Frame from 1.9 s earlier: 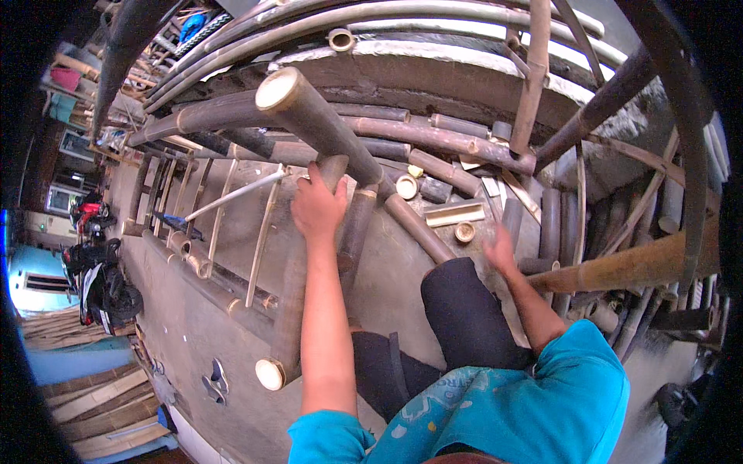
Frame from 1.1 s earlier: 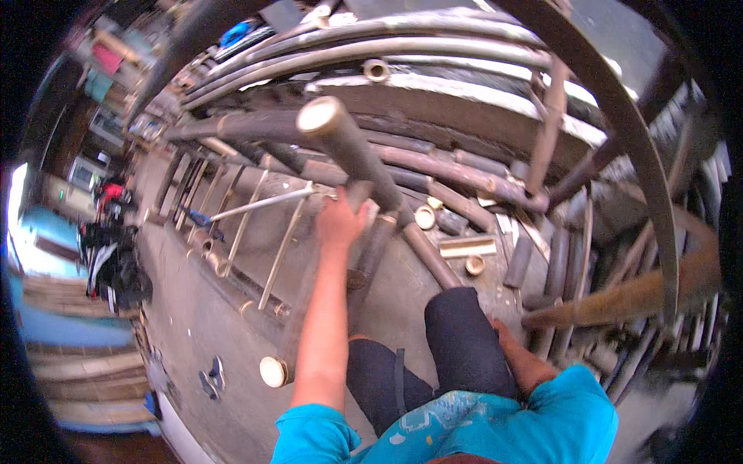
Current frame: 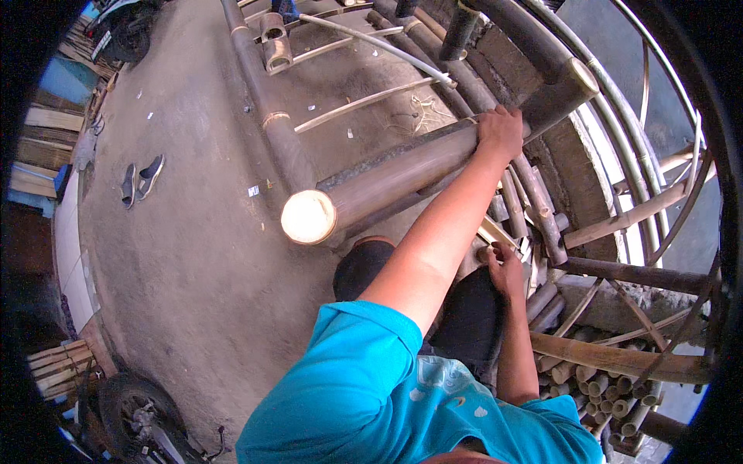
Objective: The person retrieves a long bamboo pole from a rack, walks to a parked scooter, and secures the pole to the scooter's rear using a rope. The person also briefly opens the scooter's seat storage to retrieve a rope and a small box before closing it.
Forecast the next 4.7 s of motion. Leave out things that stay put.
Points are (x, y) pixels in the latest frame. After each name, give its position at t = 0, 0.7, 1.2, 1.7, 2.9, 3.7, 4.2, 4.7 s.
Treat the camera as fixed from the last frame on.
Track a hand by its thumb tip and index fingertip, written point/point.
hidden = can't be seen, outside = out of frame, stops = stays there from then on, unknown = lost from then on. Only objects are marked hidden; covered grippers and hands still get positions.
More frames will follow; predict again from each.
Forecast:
long bamboo pole: (470, 218) (470, 218) (470, 218) (470, 218) (470, 218) (470, 218) (470, 218) (469, 323)
left hand: (516, 139)/(508, 117) (516, 144)/(512, 124) (507, 143)/(491, 110) (508, 142)/(490, 112) (499, 134)/(478, 96) (496, 129)/(475, 95) (498, 133)/(475, 100) (503, 138)/(481, 109)
right hand: (488, 252)/(495, 246) (473, 248)/(482, 245) (486, 246)/(490, 245) (485, 245)/(489, 245) (460, 238)/(463, 240) (520, 251)/(517, 249) (440, 324)/(446, 317) (446, 343)/(460, 333)

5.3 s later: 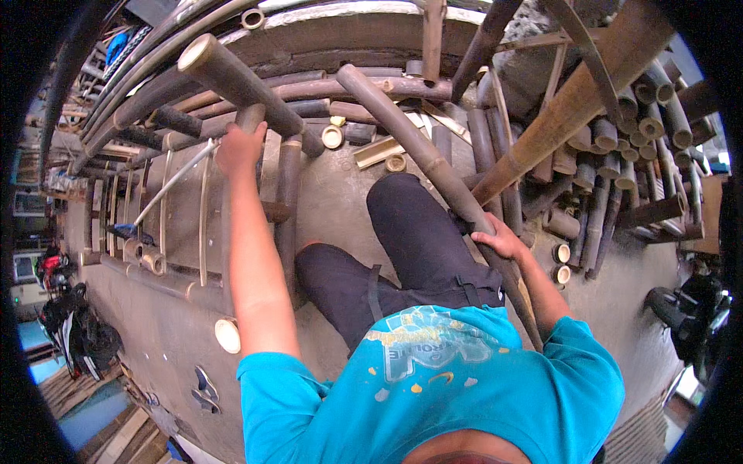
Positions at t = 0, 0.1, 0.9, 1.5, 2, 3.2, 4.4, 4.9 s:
long bamboo pole: (467, 206) (474, 211) (465, 194) (446, 196) (451, 448) outside outside outside
left hand: (264, 126)/(235, 133) (264, 126)/(235, 133) (266, 112)/(239, 114) (314, 67)/(316, 69) (158, 226)/(179, 246) unknown
right hand: (475, 236)/(477, 215) (482, 233)/(477, 220) (488, 240)/(503, 204) (511, 286)/(524, 245) (598, 366)/(594, 306) outside outside outside

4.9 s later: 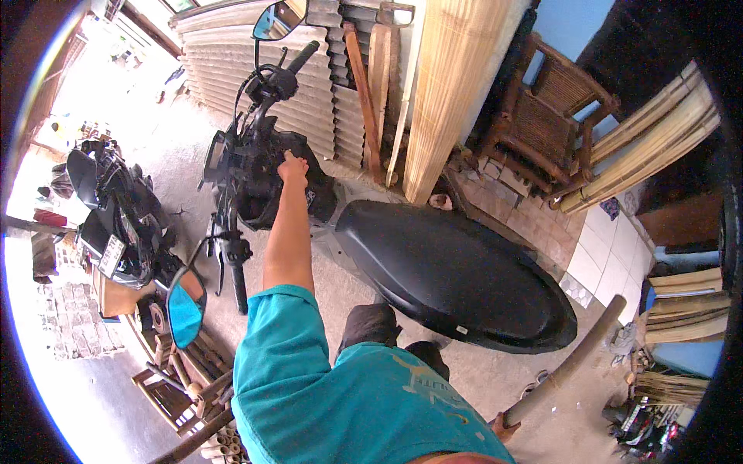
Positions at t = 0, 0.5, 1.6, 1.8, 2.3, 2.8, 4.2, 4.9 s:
long bamboo pole: (517, 412) (508, 403) (493, 409) (486, 418) (492, 415) (471, 426) (486, 412) (469, 415)
black scooter seat: (455, 273) (455, 273) (455, 273) (455, 273) (455, 273) (455, 273) (378, 249) (264, 173)
left hand: (288, 150)/(301, 156) (304, 138)/(289, 143) (295, 167)/(275, 153) (298, 163)/(275, 151) (298, 160)/(277, 146) (329, 164)/(312, 151) (379, 139)/(333, 116) (334, 154)/(304, 134)
right hand: (502, 411)/(520, 416) (489, 401)/(507, 412) (474, 405)/(494, 418) (466, 412)/(484, 423) (470, 412)/(488, 424) (454, 416)/(472, 428) (473, 419)/(482, 421) (453, 418)/(466, 421)

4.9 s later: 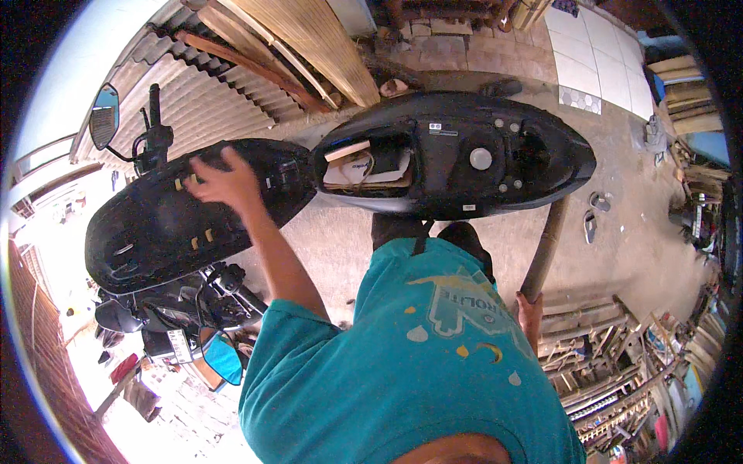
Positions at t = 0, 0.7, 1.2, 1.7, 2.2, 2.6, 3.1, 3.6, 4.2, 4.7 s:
long bamboo pole: (533, 284) (524, 306) (510, 307) (500, 319) (493, 307) (507, 304) (525, 296) (518, 307) (489, 325) (493, 314)
tangled bundle of rope: hidden hidden (386, 174) (389, 173) (356, 163) (256, 187) (347, 297) hidden hidden hidden
flat white Miyako cardboard box: (374, 172) (381, 174) (370, 152) (366, 153) (364, 155) (363, 156) (363, 156) (363, 156) (367, 154) (371, 174)
left hand: (234, 148)/(199, 157) (366, 179)/(370, 161) (355, 157)/(348, 151) (364, 186)/(369, 173) (346, 168)/(346, 165) (226, 202)/(238, 184) (345, 289)/(336, 292) (371, 191)/(366, 181) (386, 169)/(379, 156) (374, 183)/(373, 164)
right hand: (518, 294)/(534, 290) (505, 314)/(518, 315) (493, 313)/(509, 317) (480, 325)/(497, 326) (474, 315)/(494, 321) (489, 308)/(507, 312) (511, 305)/(520, 302) (500, 318)/(518, 316) (474, 336)/(485, 338) (478, 319)/(488, 321)

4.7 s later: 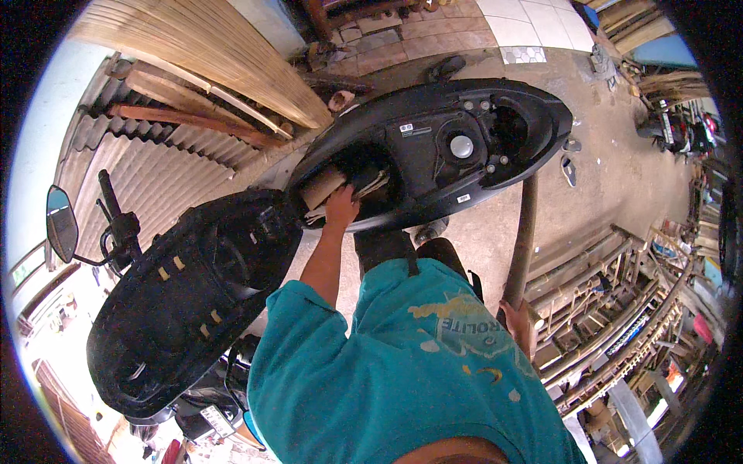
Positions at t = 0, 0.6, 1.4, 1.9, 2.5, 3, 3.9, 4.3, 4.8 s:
long bamboo pole: (514, 290) (507, 290) (507, 289) (510, 284) (505, 273) stops
flat white Miyako cardboard box: (354, 195) (355, 182) (345, 180) (351, 184) (351, 161) (365, 183) (346, 181) (346, 178) (351, 189)
left hand: (358, 203)/(351, 184) (351, 185)/(345, 172) (339, 198)/(331, 189) (339, 201)/(330, 200) (314, 161)/(322, 166) (332, 178)/(327, 167) (332, 194)/(335, 181) (331, 195)/(317, 179) (105, 321)/(95, 340)
right hand: (503, 300)/(511, 299) (495, 305)/(511, 299) (491, 306)/(504, 302) (496, 299)/(508, 295) (495, 289)/(509, 286) (495, 287)/(509, 284) (500, 289)/(512, 286) (504, 288)/(515, 288) (501, 284)/(511, 283)

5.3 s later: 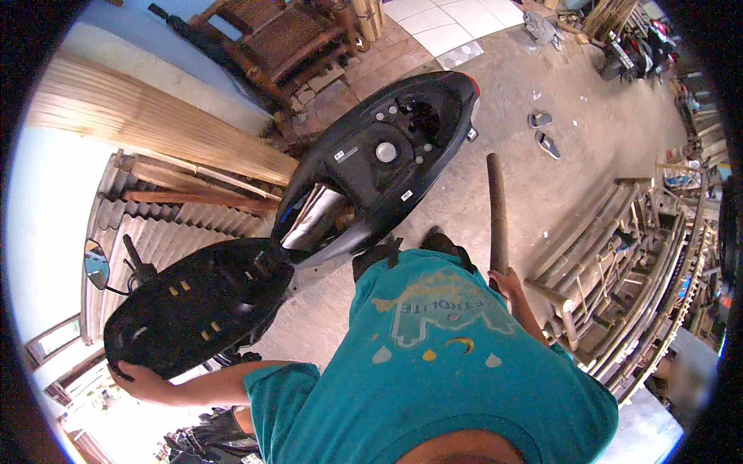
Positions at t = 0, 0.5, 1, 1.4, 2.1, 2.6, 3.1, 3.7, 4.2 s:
long bamboo pole: (499, 261) (510, 262) (527, 290) (540, 250) (446, 166) (455, 185) (481, 193) (490, 203) (493, 203)
black scooter seat: (195, 307) (329, 185) (368, 160) (367, 160) (360, 173) stops
left hand: (116, 361)/(110, 366) (408, 127)/(400, 90) (435, 119)/(423, 97) (439, 114)/(422, 96) (429, 205)/(419, 193) (465, 189)/(437, 177) (485, 179)/(446, 171) (446, 197)/(437, 196) (389, 288)/(394, 293)
right hand: (490, 274)/(502, 274) (504, 279)/(513, 275) (519, 308)/(532, 297) (532, 267)/(549, 245) (439, 183)/(458, 156) (462, 180)/(471, 172) (510, 262)/(527, 237) (504, 259)/(512, 231) (509, 252)/(517, 225)

